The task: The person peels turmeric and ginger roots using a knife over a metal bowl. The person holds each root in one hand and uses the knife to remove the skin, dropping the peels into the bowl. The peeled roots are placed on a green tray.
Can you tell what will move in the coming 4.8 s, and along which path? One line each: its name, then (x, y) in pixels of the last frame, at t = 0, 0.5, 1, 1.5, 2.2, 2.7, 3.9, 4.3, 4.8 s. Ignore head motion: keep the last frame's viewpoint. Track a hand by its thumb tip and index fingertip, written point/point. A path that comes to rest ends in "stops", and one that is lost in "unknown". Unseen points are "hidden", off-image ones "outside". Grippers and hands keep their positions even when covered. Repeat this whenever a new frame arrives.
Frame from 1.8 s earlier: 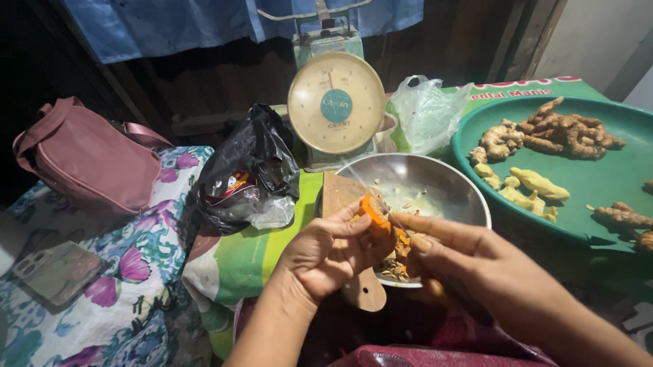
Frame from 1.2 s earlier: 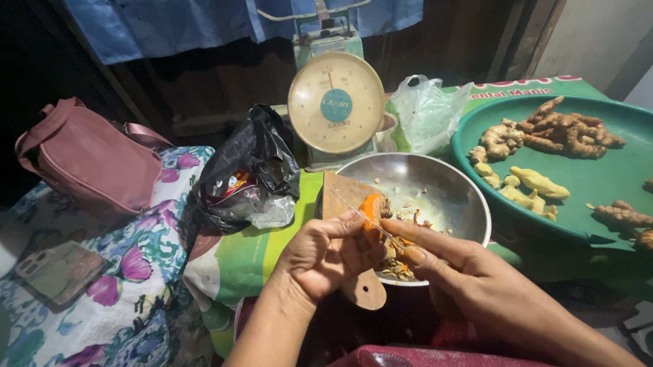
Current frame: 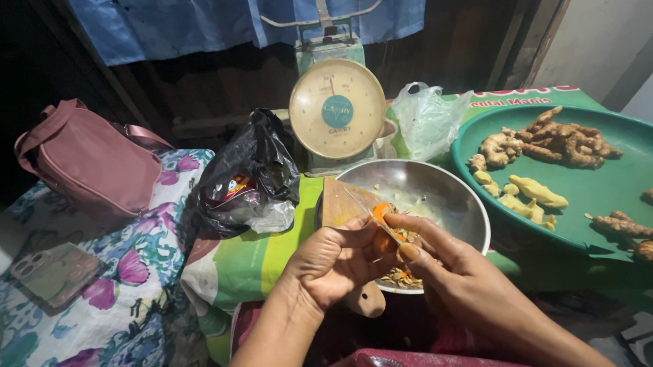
kitchen knife: (388, 230) (396, 229) (403, 230) (401, 221) (417, 220) (403, 224) (440, 232) (433, 213) (422, 216)
large turmeric root: (383, 225) (387, 230) (392, 234) (400, 241) (389, 240) (399, 246) (399, 238) (397, 223) (390, 227)
left hand: (367, 221)/(378, 218) (371, 225)/(385, 217) (381, 229)/(393, 219) (387, 236)/(391, 224) (377, 238)/(389, 211) (392, 246)/(390, 216) (395, 247)/(393, 221) (393, 244)/(398, 212) (373, 213)/(382, 219)
right hand: (406, 254)/(389, 224) (413, 247)/(396, 218) (412, 242)/(400, 221) (411, 236)/(399, 216) (434, 226)/(423, 221) (407, 233)/(399, 228) (441, 193)/(420, 223) (403, 223)/(407, 218) (405, 241)/(392, 216)

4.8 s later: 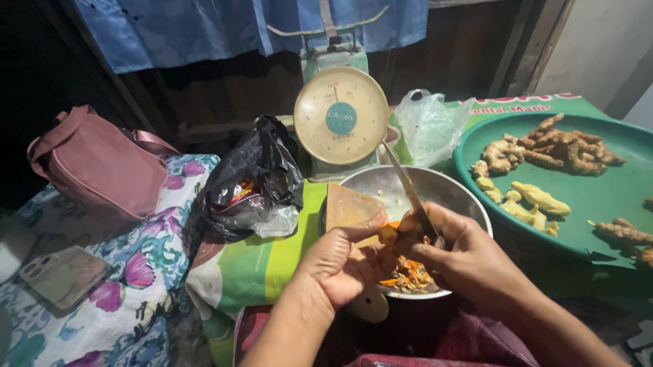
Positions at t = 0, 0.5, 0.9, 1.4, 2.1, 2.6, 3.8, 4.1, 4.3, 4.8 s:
kitchen knife: (425, 222) (413, 233) (402, 242) (397, 231) (417, 235) (418, 223) (417, 233) (440, 210) (456, 212) (435, 209)
large turmeric root: (394, 233) (378, 211) (382, 204) (386, 206) (382, 211) (377, 207) (396, 221) (399, 219) (394, 218) (388, 221)
left hand: (377, 219)/(386, 225) (365, 208)/(374, 211) (365, 209)/(372, 215) (376, 223)/(380, 213) (370, 213)/(381, 212) (364, 214)/(373, 208) (376, 223)/(392, 229) (378, 222)/(405, 230) (374, 220)/(405, 227) (374, 220)/(386, 223)
right hand: (408, 247)/(396, 222) (430, 250)/(410, 223) (420, 260)/(402, 231) (412, 252)/(405, 238) (432, 228)/(418, 228) (429, 235)/(413, 216) (434, 234)/(416, 223) (455, 217)/(436, 207) (463, 195)/(441, 197) (442, 210)/(426, 218)

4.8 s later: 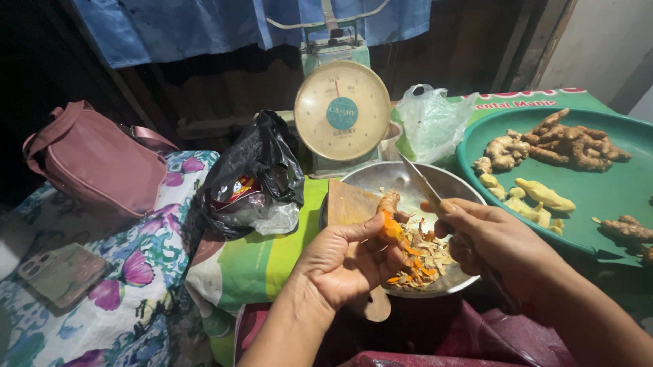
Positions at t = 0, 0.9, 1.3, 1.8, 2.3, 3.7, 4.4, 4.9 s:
kitchen knife: (439, 206) (400, 226) (410, 232) (463, 238) (444, 232) (403, 219) (400, 220) (431, 225)
large turmeric root: (391, 218) (393, 214) (397, 235) (415, 253) stops
small turmeric piece: hidden hidden hidden hidden (400, 217) (394, 210) (394, 211) (387, 211)
left hand: (376, 217)/(389, 220) (386, 224)/(395, 216) (395, 232)/(394, 232) (406, 238)/(390, 213) (401, 223)/(397, 211) (392, 217)/(393, 210) (394, 216)/(397, 212) (389, 217)/(383, 204)
right hand: (445, 207)/(429, 215) (417, 239)/(406, 225) (415, 227)/(410, 239) (461, 213)/(450, 241) (445, 220)/(428, 209) (412, 242)/(400, 218) (415, 244)/(403, 228) (441, 228)/(431, 235)

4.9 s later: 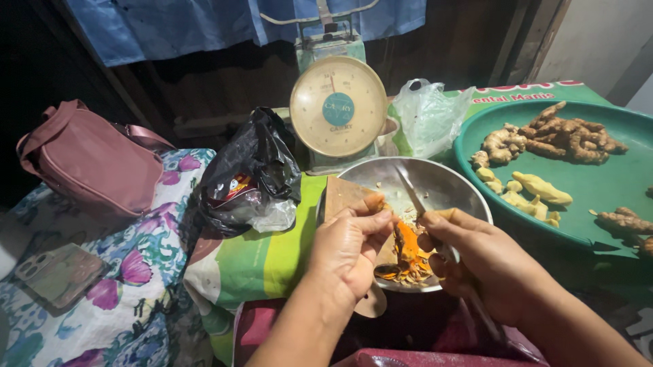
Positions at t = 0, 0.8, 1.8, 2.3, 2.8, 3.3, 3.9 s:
kitchen knife: (426, 219) (398, 213) (411, 215) (405, 215) (411, 215) (416, 217) (403, 225)
small turmeric piece: (384, 206) hidden (393, 204) hidden hidden hidden (394, 215)
left hand: (385, 212)/(379, 199) (380, 210)/(381, 201) (386, 213)/(389, 207) (390, 218)/(390, 210) (396, 224)/(397, 213) (403, 220)/(402, 210) (380, 224)/(380, 213)
right hand: (437, 222)/(427, 230) (413, 237)/(400, 208) (423, 234)/(409, 208) (415, 234)/(407, 211) (420, 232)/(411, 217) (432, 232)/(419, 216) (413, 243)/(404, 218)

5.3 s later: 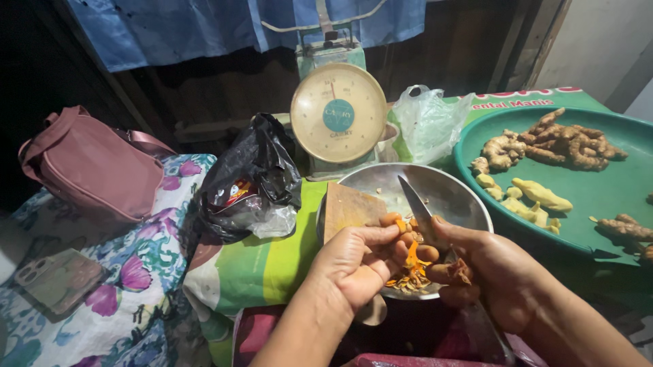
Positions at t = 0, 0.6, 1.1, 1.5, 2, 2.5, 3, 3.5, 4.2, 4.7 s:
kitchen knife: (437, 240) (394, 231) (396, 228) (426, 244) (421, 222) (421, 226) (435, 227) (529, 187) (386, 222) (449, 229)
large turmeric root: (413, 256) (413, 256) (413, 256) (413, 256) (413, 256) (413, 256) (413, 256) (413, 256) (407, 241) (401, 215)
left hand: (392, 230)/(393, 223) (379, 233)/(385, 224) (379, 234)/(380, 221) (392, 232)/(390, 223) (387, 227)/(395, 224) (390, 230)/(392, 224) (395, 231)/(395, 222) (390, 234)/(384, 222) (381, 239)/(376, 228) (373, 200)/(386, 207)
right hand: (446, 229)/(433, 249) (406, 252)/(395, 228) (404, 245)/(394, 225) (429, 225)/(416, 231) (427, 241)/(414, 211) (425, 228)/(409, 228) (410, 237)/(407, 227) (508, 212)/(506, 206) (401, 259)/(408, 235) (438, 215)/(422, 229)

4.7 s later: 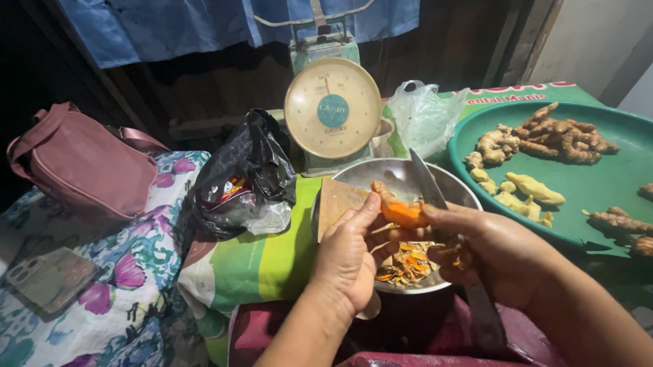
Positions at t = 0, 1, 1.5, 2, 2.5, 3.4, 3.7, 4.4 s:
kitchen knife: (447, 224) (377, 245) (375, 235) (381, 228) (377, 215) (382, 200) (420, 214) (426, 229)
large turmeric root: (399, 209) (362, 214) (368, 220) (370, 224) (371, 230) (377, 221) (388, 216) (377, 202)
left hand: (370, 196)/(384, 202) (351, 206)/(370, 206) (349, 211)/(376, 205) (354, 211)/(369, 210) (362, 209)/(371, 212) (371, 202)/(379, 206) (379, 200)/(393, 208) (367, 189)/(368, 188)
right hand: (436, 211)/(420, 224) (388, 262)/(375, 233) (385, 258)/(378, 232) (386, 243)/(378, 209) (381, 227)/(381, 213) (394, 211)/(397, 198) (421, 207)/(413, 198) (419, 228)/(409, 238)

